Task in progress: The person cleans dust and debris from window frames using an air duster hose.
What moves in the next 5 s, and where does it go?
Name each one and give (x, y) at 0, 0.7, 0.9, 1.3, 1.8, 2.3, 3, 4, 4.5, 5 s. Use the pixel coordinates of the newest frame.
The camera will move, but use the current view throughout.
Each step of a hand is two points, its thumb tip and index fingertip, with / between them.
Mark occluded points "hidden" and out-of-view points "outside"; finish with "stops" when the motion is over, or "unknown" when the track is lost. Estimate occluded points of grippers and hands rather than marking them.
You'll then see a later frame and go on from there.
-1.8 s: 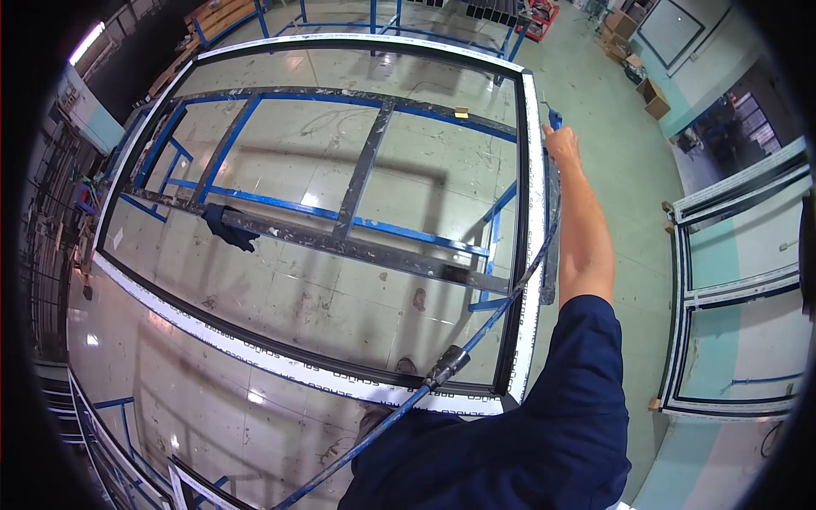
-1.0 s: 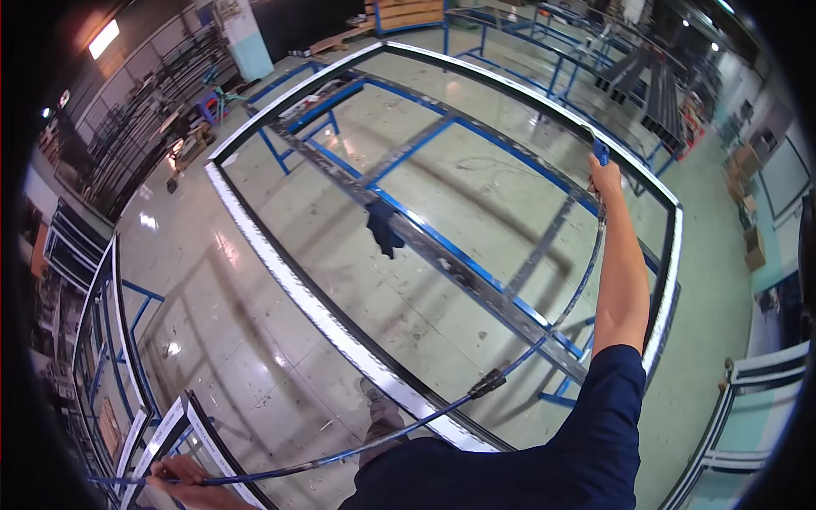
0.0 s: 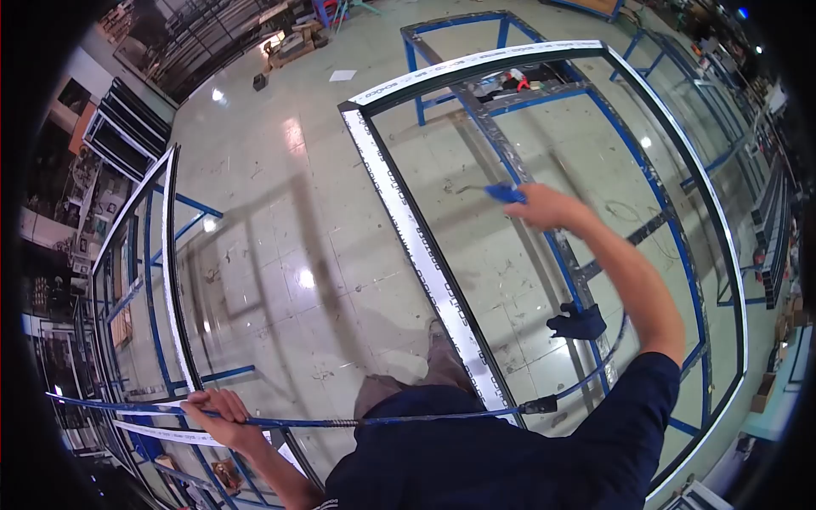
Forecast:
blue air blow gun: (505, 194) (205, 233) (137, 277) (141, 337) (93, 322) (140, 195) (148, 159) (101, 192) (83, 205) (99, 239)
blue air hose: (446, 416) (186, 334) (177, 340) (174, 330) (162, 306) (166, 269) (158, 244) (144, 266) (143, 276) (142, 283)
left hand: (187, 405)/(206, 397) (140, 345)/(149, 342) (140, 380)/(147, 377) (148, 392)/(155, 388) (147, 366)/(153, 363) (151, 335)/(156, 333) (143, 289)/(146, 288) (138, 278)/(141, 277) (137, 289)/(140, 289) (136, 306)/(138, 306)
right hand: (510, 203)/(524, 206) (207, 240)/(217, 225) (141, 283)/(148, 272) (142, 334)/(146, 327) (97, 326)/(101, 321) (140, 199)/(144, 190) (148, 159)/(152, 152) (103, 194)/(106, 186) (85, 208)/(89, 202) (100, 237)/(102, 233)

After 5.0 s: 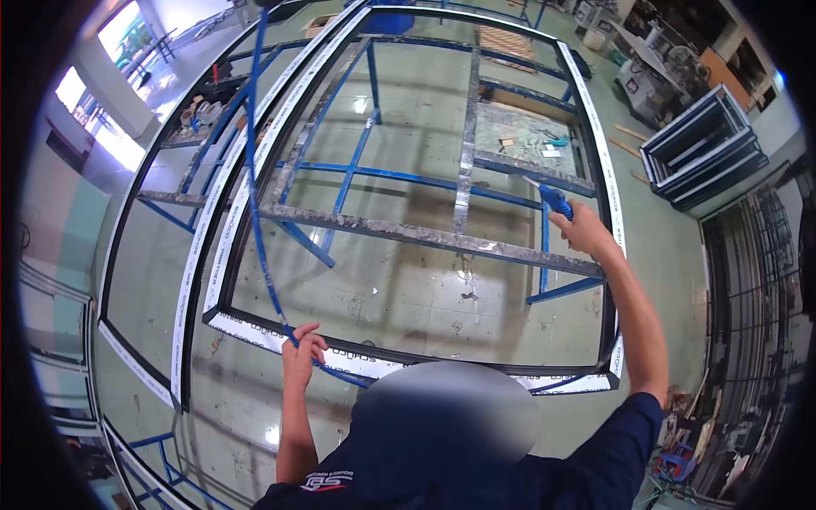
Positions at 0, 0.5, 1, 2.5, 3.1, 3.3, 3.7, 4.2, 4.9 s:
blue air blow gun: (555, 200) (560, 202) (614, 247) (214, 287) (200, 263) (225, 312) (233, 265) (282, 337) (561, 501)
blue air hose: (342, 375) (309, 366) (291, 354) (217, 370) (212, 356) (221, 351) (231, 353) (240, 371) (473, 439)
left hand: (309, 336)/(317, 328) (270, 322)/(279, 313) (257, 304)/(267, 297) (158, 307)/(164, 294) (170, 306)/(176, 294) (189, 297)/(195, 287) (197, 300)/(204, 289) (213, 325)/(220, 317) (487, 375)/(502, 368)
right hand: (554, 212)/(563, 213) (555, 214)/(566, 223) (598, 253)/(600, 269) (214, 297)/(228, 286) (197, 275)/(212, 269) (224, 319)/(239, 310) (227, 286)/(243, 279) (277, 360)/(299, 354) (552, 508)/(549, 508)

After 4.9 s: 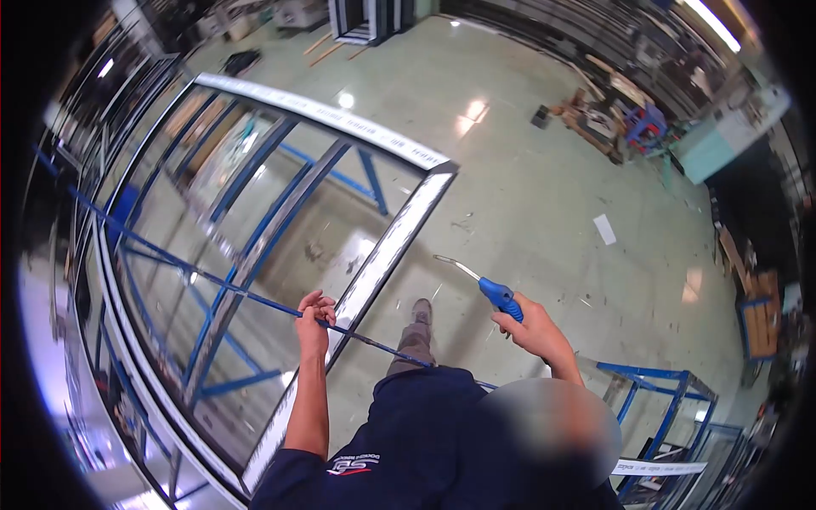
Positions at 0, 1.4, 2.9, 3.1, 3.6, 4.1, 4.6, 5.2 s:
blue air blow gun: (500, 297) (515, 20) outside outside outside outside outside outside
blue air hose: (389, 349) (419, 39) outside outside outside stops
left hand: (318, 309)/(321, 292) (340, 15)/(338, 16) outside outside outside outside outside outside
right hand: (495, 314)/(506, 313) (514, 22)/(515, 27) outside outside outside outside outside outside

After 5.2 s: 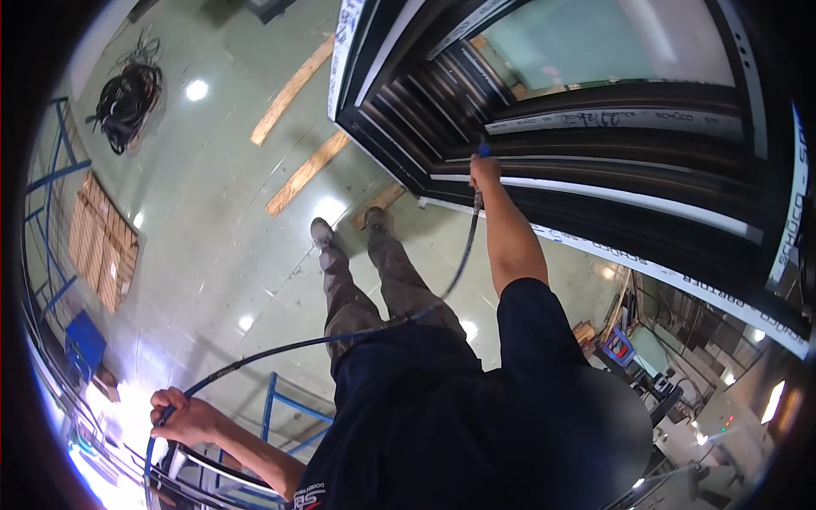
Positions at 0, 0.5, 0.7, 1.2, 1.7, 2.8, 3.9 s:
blue air blow gun: (483, 150) (591, 102) (570, 101) (589, 73) (624, 46) (459, 146) (514, 125)
blue air hose: (338, 337) (369, 305) (365, 305) (346, 296) (346, 310) (327, 353) (365, 368)
left hand: (151, 433)/(161, 411) (151, 442)/(159, 416) (153, 442)/(160, 414) (145, 447)/(153, 417) (148, 467)/(160, 438) (164, 468)/(172, 437) (194, 469)/(202, 442)
right hand: (472, 153)/(474, 169) (575, 110)/(572, 119) (555, 100)/(553, 112) (578, 67)/(568, 79) (617, 50)/(600, 58) (451, 156)/(455, 166) (521, 142)/(527, 134)

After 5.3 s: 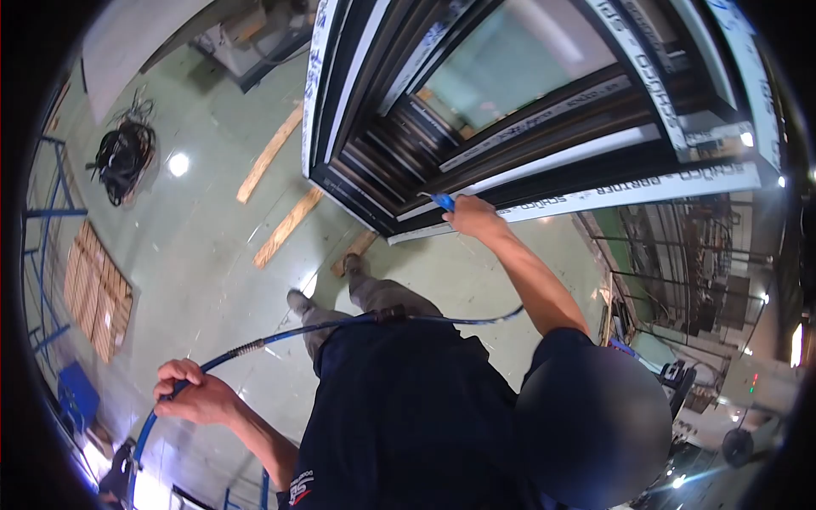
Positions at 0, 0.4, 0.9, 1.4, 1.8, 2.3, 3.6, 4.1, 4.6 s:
blue air blow gun: (444, 201) (726, 330) (712, 189) (541, 102) (149, 215) (49, 317) hidden hidden hidden
blue air hose: (338, 323) (310, 393) (244, 420) (195, 399) (113, 441) (123, 453) hidden hidden hidden
left hand: (157, 412)/(173, 387) (150, 420)/(169, 394) (129, 444)/(141, 426) (121, 465)/(126, 448) unknown
right hand: (449, 216)/(463, 214) (694, 343)/(703, 353) (683, 210)/(690, 222) (516, 104)/(508, 125) (335, 89)/(331, 100) (61, 327)/(65, 325) unknown

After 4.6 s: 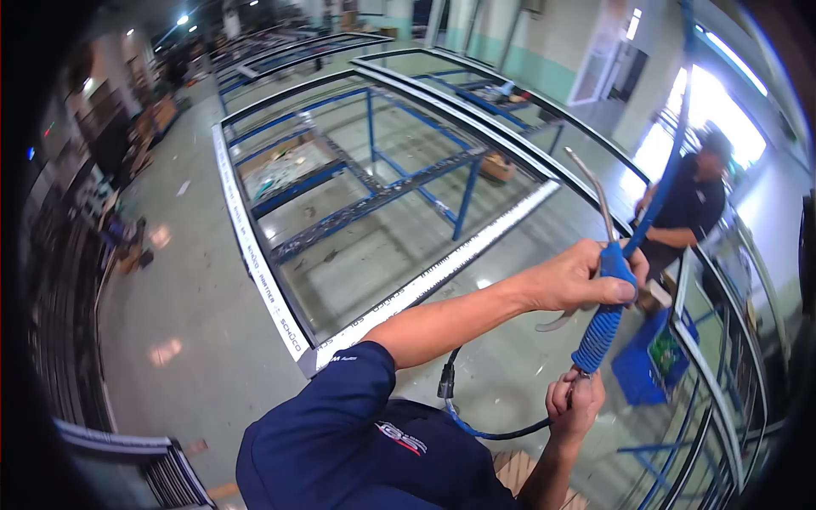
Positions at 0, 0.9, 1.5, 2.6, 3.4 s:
blue air blow gun: (609, 296) (559, 120) (593, 123) (554, 97) (371, 164)
blue air hose: (447, 382) (485, 210) (570, 177) (548, 172) hidden
left hand: (629, 295)/(624, 294) (570, 110)/(570, 120) (602, 117)/(599, 126) (563, 89)/(558, 98) (362, 148)/(367, 150)
right hand: (581, 377)/(568, 374) (570, 192)/(562, 193) (605, 185)/(585, 194) (633, 194)/(619, 203) (550, 86)/(551, 80)

